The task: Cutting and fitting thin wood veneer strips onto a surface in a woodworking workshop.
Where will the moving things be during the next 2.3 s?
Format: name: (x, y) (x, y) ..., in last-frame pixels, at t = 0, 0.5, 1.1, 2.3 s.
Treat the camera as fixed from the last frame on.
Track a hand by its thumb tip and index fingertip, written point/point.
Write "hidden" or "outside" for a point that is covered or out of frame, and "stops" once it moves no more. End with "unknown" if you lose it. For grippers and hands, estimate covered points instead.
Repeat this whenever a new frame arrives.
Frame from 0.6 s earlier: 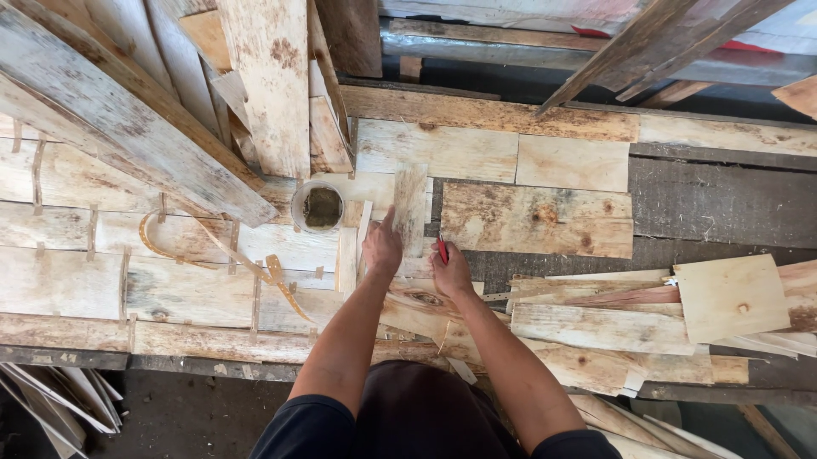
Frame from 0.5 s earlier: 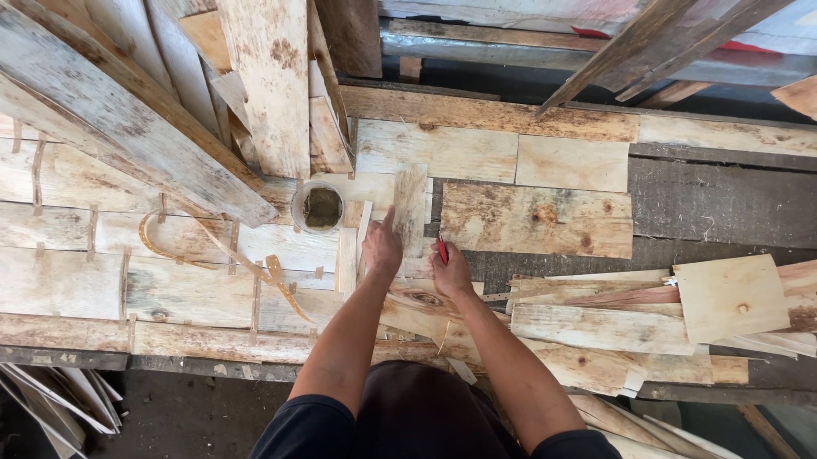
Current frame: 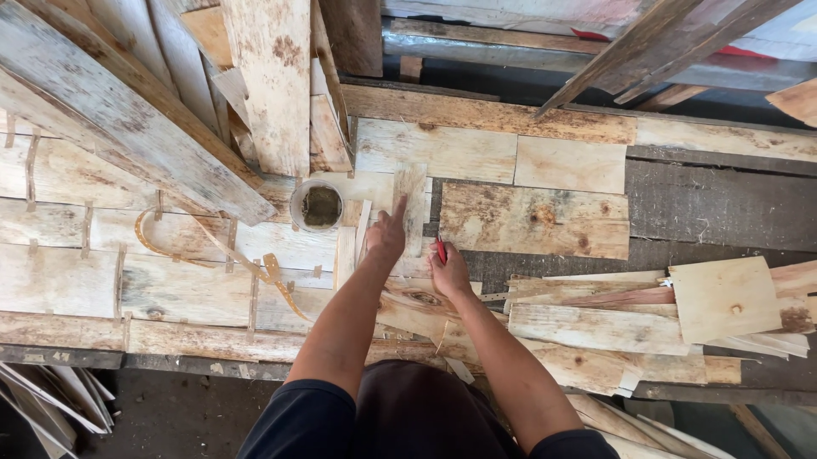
red utility knife: (440, 250) (439, 250) (442, 226) (428, 203)
left hand: (395, 230)/(401, 192) (401, 219)/(401, 190) (404, 212)/(411, 186) (411, 218)/(413, 190)
right hand: (431, 252)/(430, 248) (429, 252)/(430, 247) (430, 230)/(436, 226) (421, 220)/(440, 193)

